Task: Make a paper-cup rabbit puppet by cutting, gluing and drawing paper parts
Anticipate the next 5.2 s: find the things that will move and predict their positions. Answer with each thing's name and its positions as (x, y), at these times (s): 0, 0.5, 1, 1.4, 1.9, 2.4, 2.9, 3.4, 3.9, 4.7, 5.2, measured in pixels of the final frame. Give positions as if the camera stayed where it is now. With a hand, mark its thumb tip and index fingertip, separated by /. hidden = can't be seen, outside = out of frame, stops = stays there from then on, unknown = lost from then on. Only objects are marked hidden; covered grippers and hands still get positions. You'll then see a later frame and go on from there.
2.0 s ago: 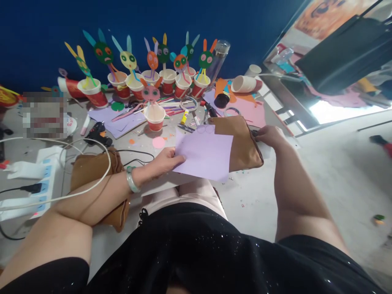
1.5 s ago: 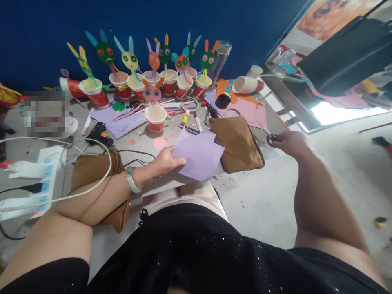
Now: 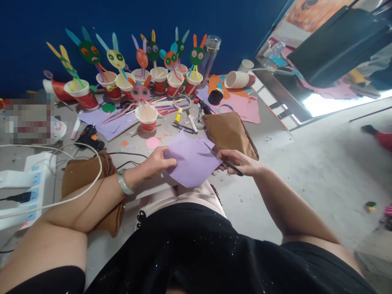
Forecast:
large lavender paper sheet: (192, 160) (192, 161) (192, 164) (191, 162) (190, 162) (188, 166) (184, 172) stops
black-handled scissors: (225, 163) (222, 162) (219, 161) (218, 161) (217, 161) (213, 161) (209, 163) (206, 161) (204, 161) (203, 163) (204, 160)
left hand: (177, 163)/(180, 159) (177, 163)/(180, 159) (179, 164)/(181, 162) (185, 160)/(179, 161) (184, 160)/(179, 162) (185, 159)/(182, 151) (186, 159)/(181, 160) (184, 159)/(180, 159) (177, 157)/(181, 156) (176, 161)/(188, 155) (175, 157)/(184, 148)
right hand: (228, 172)/(220, 166) (220, 172)/(221, 165) (221, 172)/(223, 165) (219, 172)/(225, 165) (216, 171)/(224, 165) (212, 171)/(223, 165) (209, 172)/(217, 167) (207, 168)/(214, 165) (206, 166)/(213, 164) (204, 168)/(213, 165) (207, 167)/(217, 163)

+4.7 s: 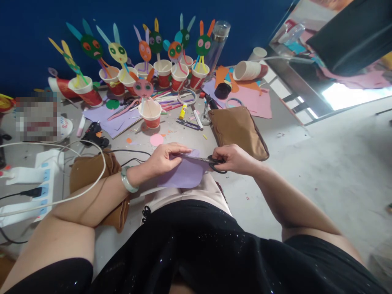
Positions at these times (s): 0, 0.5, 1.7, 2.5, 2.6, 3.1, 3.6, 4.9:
large lavender paper sheet: (184, 172) (186, 171) (193, 109) (237, 93) (243, 96) stops
black-handled scissors: (208, 161) (210, 158) (206, 80) (274, 67) (277, 69) (199, 97) (205, 106) (206, 111)
small lavender paper piece: hidden hidden (191, 129) (196, 126) (199, 128) (199, 150) (190, 127) (186, 125)
left hand: (180, 159)/(193, 153) (179, 155)/(188, 145) (182, 153)/(193, 132) (194, 132)/(194, 130) (197, 134)/(195, 131) (192, 152)/(197, 152) (184, 134)/(184, 130) (193, 128)/(188, 132)
right hand: (210, 166)/(219, 163) (213, 165)/(224, 161) (207, 94)/(211, 87) (258, 88)/(270, 77) (267, 92)/(280, 79) (185, 113)/(196, 105) (191, 122)/(199, 115) (190, 128)/(198, 120)

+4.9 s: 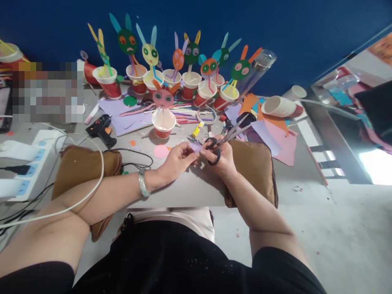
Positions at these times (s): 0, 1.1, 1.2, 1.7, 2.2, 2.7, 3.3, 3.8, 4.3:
black-handled scissors: (222, 140) (202, 150) stops
small lavender paper piece: (196, 147) (192, 134) stops
left hand: (203, 153)/(195, 155) (203, 138)/(195, 144) (203, 138)/(194, 144) (200, 136)/(195, 140) (200, 137)/(191, 144) (200, 138)/(190, 144) (199, 138)/(192, 143) (200, 138)/(191, 144) (197, 137)/(188, 144)
right hand: (198, 153)/(210, 145) (194, 161)/(198, 156) (193, 161)/(198, 157) (192, 162)/(197, 158) (192, 161)/(198, 159) (192, 161)/(199, 159) stops

